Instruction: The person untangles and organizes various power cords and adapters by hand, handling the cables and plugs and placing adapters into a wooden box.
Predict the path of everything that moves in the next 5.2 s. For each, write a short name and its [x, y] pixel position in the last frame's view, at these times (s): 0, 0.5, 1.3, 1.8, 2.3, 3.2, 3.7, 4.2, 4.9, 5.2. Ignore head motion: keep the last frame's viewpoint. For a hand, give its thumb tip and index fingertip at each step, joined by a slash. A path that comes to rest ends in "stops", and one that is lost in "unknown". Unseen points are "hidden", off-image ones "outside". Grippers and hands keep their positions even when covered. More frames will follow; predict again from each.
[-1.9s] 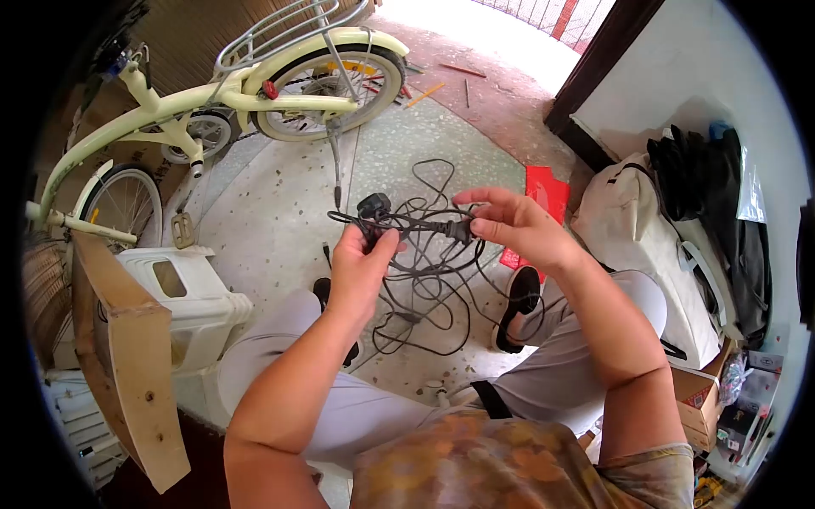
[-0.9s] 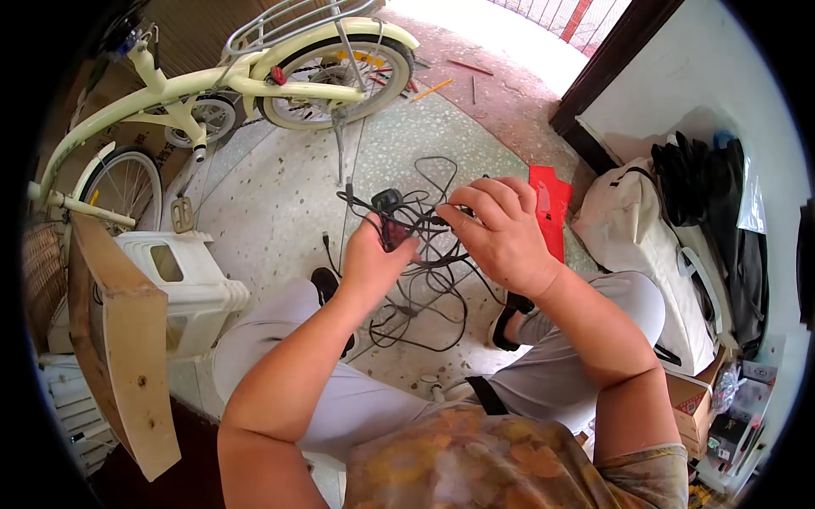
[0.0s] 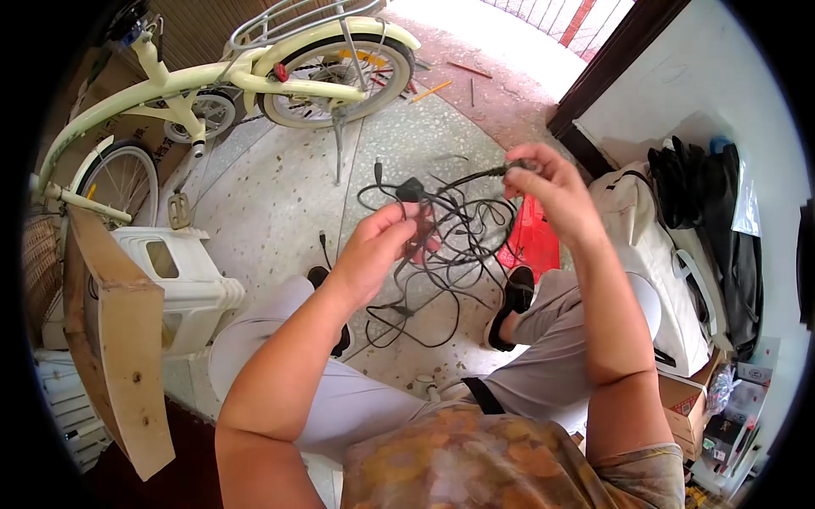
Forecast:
thick black power cord with two-pin plug: [446, 204] [449, 223] [422, 261] [428, 282] [423, 256] [436, 244] [431, 246] [442, 260] [448, 233] [448, 248]
black adapter with tangled thin cable: [410, 192] [434, 210] [422, 300] [428, 311] [419, 260] [430, 260] [431, 275] [438, 291] [427, 260] [448, 257]
left hand: [412, 226]/[431, 212] [422, 237]/[431, 224] [412, 250]/[411, 251] [424, 258]/[424, 257] [390, 234]/[390, 232] [406, 224]/[411, 231] [410, 217]/[430, 253] [438, 245]/[442, 271] [410, 267]/[408, 252] [425, 261]/[421, 262]
right hand: [515, 173]/[508, 159] [517, 168]/[509, 161] [454, 241]/[446, 247] [435, 278]/[430, 265] [459, 248]/[447, 244] [469, 226]/[461, 219] [473, 215]/[473, 200] [470, 216]/[469, 195] [530, 161]/[521, 165] [489, 184]/[479, 178]

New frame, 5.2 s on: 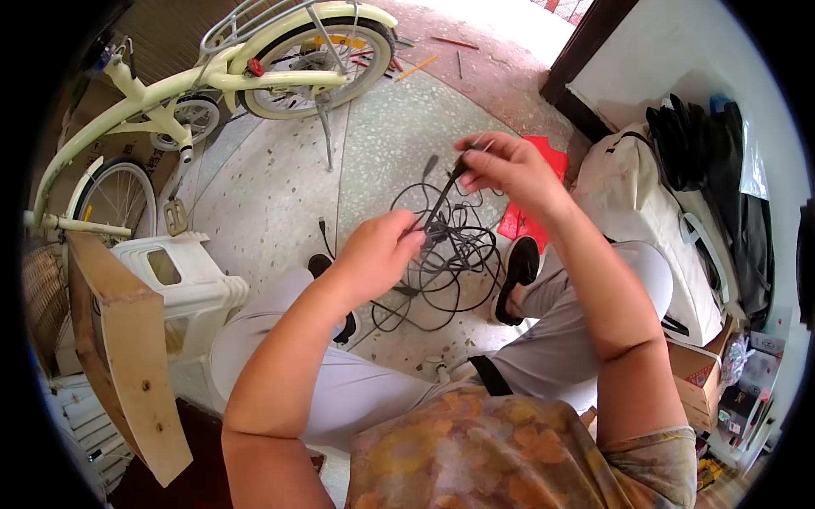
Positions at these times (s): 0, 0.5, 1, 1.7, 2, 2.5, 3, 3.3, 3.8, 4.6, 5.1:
thick black power cord with two-pin plug: [436, 223] [443, 253] [425, 223] [414, 170] [434, 145] [452, 141] [430, 151] [441, 175] [451, 220] [384, 178] [381, 182]
black adapter with tangled thin cable: [437, 233] [442, 254] [426, 219] [392, 215] [390, 206] [401, 210] [397, 216] [408, 205] [433, 254] [422, 246] [421, 242]
left hand: [413, 239]/[410, 240] [427, 234]/[427, 245] [390, 193]/[400, 203] [332, 176]/[342, 185] [318, 165]/[331, 176] [332, 175]/[338, 184] [347, 185]/[350, 192] [370, 197]/[376, 203] [401, 235]/[397, 237] [320, 156]/[331, 184] [326, 184]/[323, 176]
right hand: [472, 152]/[462, 147] [432, 214]/[425, 211] [452, 262]/[453, 263] [504, 261]/[506, 254] [541, 204]/[541, 196] [623, 139]/[610, 116] [605, 130]/[599, 100] [551, 148]/[540, 141] [507, 166]/[491, 159] [440, 252]/[419, 236] [468, 198]/[456, 190]

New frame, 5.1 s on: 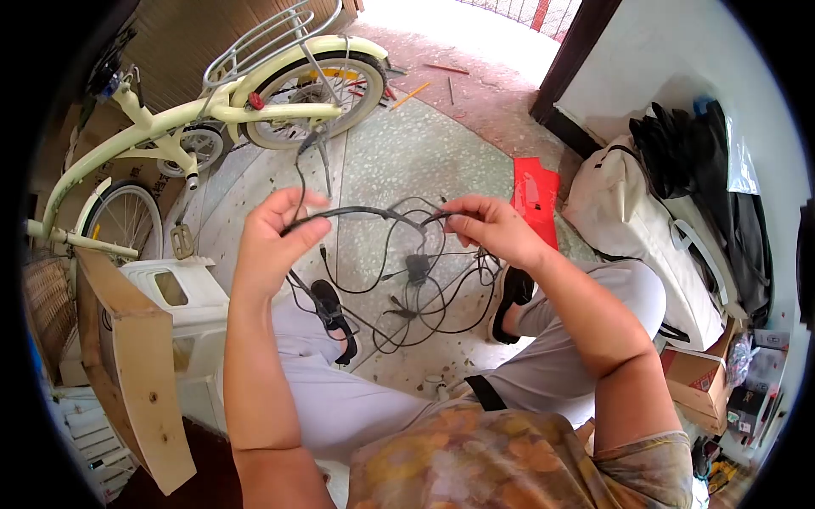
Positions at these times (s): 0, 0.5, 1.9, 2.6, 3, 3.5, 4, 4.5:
thick black power cord with two-pin plug: [369, 211] [388, 213] [273, 286] [287, 289] [298, 286] [319, 311] [276, 256] [285, 248]
black adapter with tangled thin cable: [418, 266] [446, 240] [436, 226] stops
left hand: [319, 215]/[316, 208] [339, 232]/[348, 210] [163, 202]/[187, 150] [125, 219]/[139, 177] [117, 224]/[122, 199] [114, 230]/[117, 198] [123, 227]/[131, 194] [145, 212]/[163, 181]
right hand: [452, 223]/[441, 216] [493, 174]/[484, 169] [441, 265]/[429, 242] [443, 340]/[446, 336] [357, 341]/[348, 300] [446, 362]/[455, 358] [446, 94]/[403, 106] outside

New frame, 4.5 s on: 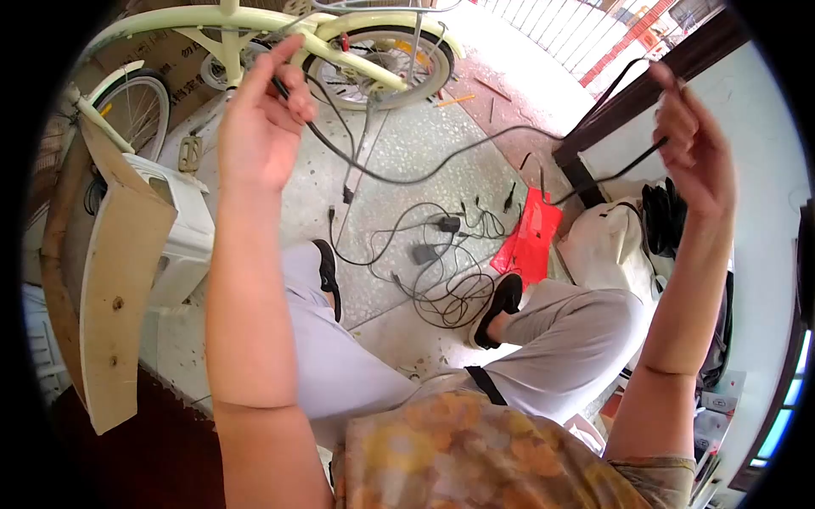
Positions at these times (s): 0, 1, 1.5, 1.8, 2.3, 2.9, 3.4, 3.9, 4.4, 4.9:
thick black power cord with two-pin plug: [446, 162] [425, 234] [430, 223] [425, 220] [431, 215] [396, 211] [393, 197] [425, 204] [437, 181] [398, 159]
left hand: [261, 59]/[299, 43] [404, 125]/[433, 135] [372, 111]/[382, 116] [344, 93]/[344, 87] [343, 87]/[345, 73] [295, 67]/[302, 52] [303, 59]/[311, 51] [419, 123]/[419, 138] [417, 121]/[422, 135] [278, 38]/[302, 40]
right hand: [691, 97]/[654, 74] [503, 276]/[483, 283] [502, 336]/[495, 334] [506, 329]/[498, 323] [488, 320]/[478, 313] [449, 256]/[448, 245] [440, 220]/[438, 213] [426, 186]/[425, 177] [461, 201]/[470, 169] [424, 214]/[427, 214]

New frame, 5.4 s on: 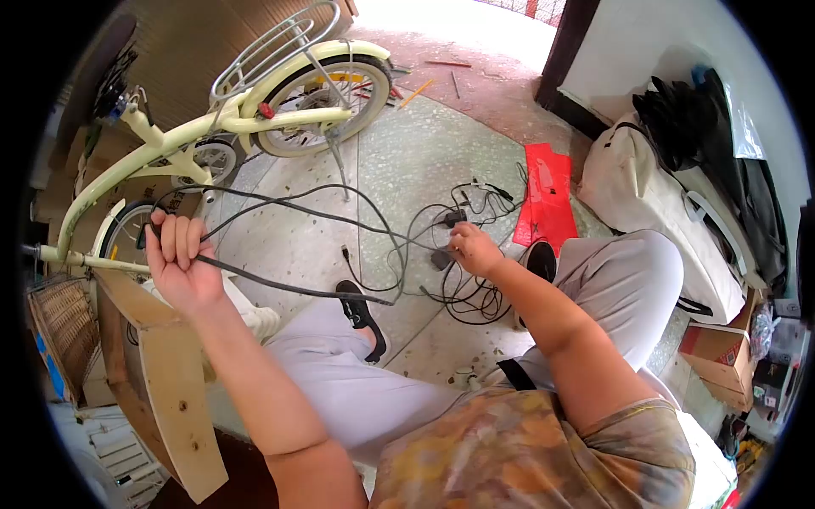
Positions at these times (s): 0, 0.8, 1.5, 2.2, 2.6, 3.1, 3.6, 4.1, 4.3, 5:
thick black power cord with two-pin plug: [331, 227] [366, 229] [393, 191] [394, 173] [396, 171] [409, 181] [423, 197] [414, 198] stops
left hand: [146, 228]/[155, 222] [344, 170]/[363, 177] [372, 194]/[373, 173] [365, 194]/[367, 176] [369, 196]/[372, 179] [364, 198]/[367, 188] [384, 214]/[386, 203] [381, 214]/[382, 202] [379, 212]/[380, 200] [375, 208]/[374, 195]
right hand: [455, 252]/[452, 248] [443, 162]/[412, 123] [441, 179]/[425, 200] [486, 139]/[473, 144] [510, 113]/[491, 120] [517, 108]/[509, 108] [507, 122]/[505, 104] [502, 134]/[498, 94] [505, 138]/[493, 97] [504, 146]/[485, 109]

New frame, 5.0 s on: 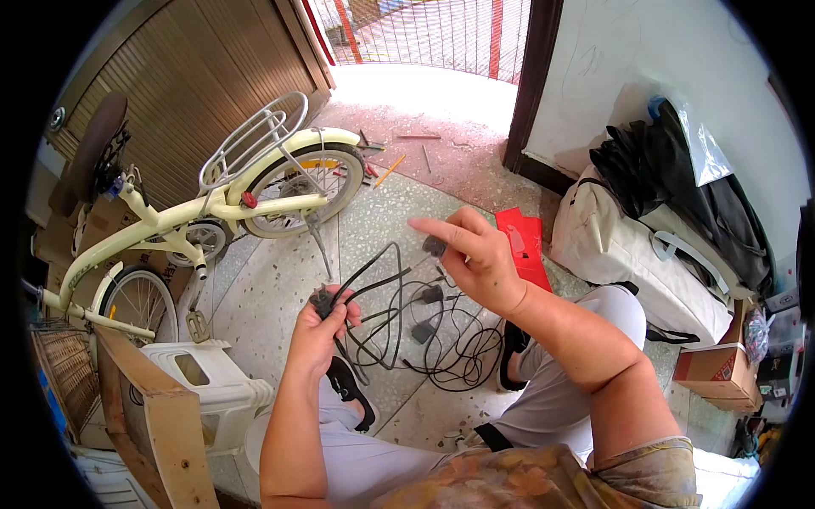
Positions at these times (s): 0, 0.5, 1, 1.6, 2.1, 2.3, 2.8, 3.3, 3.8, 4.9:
thick black power cord with two-pin plug: [369, 295] [371, 288] [369, 289] [356, 295] [352, 272] [333, 267] [363, 330] [373, 323] [349, 313] [299, 300]
left hand: [344, 304]/[343, 291] [340, 304]/[342, 292] [341, 305]/[344, 295] [329, 294]/[340, 287] [294, 282]/[307, 280] [288, 281]/[296, 277] [296, 282]/[320, 262] [327, 305]/[354, 290] [286, 293]/[311, 269] [162, 311]/[175, 310]
right hand: [446, 247]/[420, 221] [450, 217]/[442, 195] [459, 203]/[442, 198] [475, 184]/[450, 192] [523, 129]/[493, 131] [547, 120]/[515, 117] [378, 277]/[365, 286] [353, 313]/[367, 321] [347, 323]/[351, 327] [445, 232]/[439, 225]

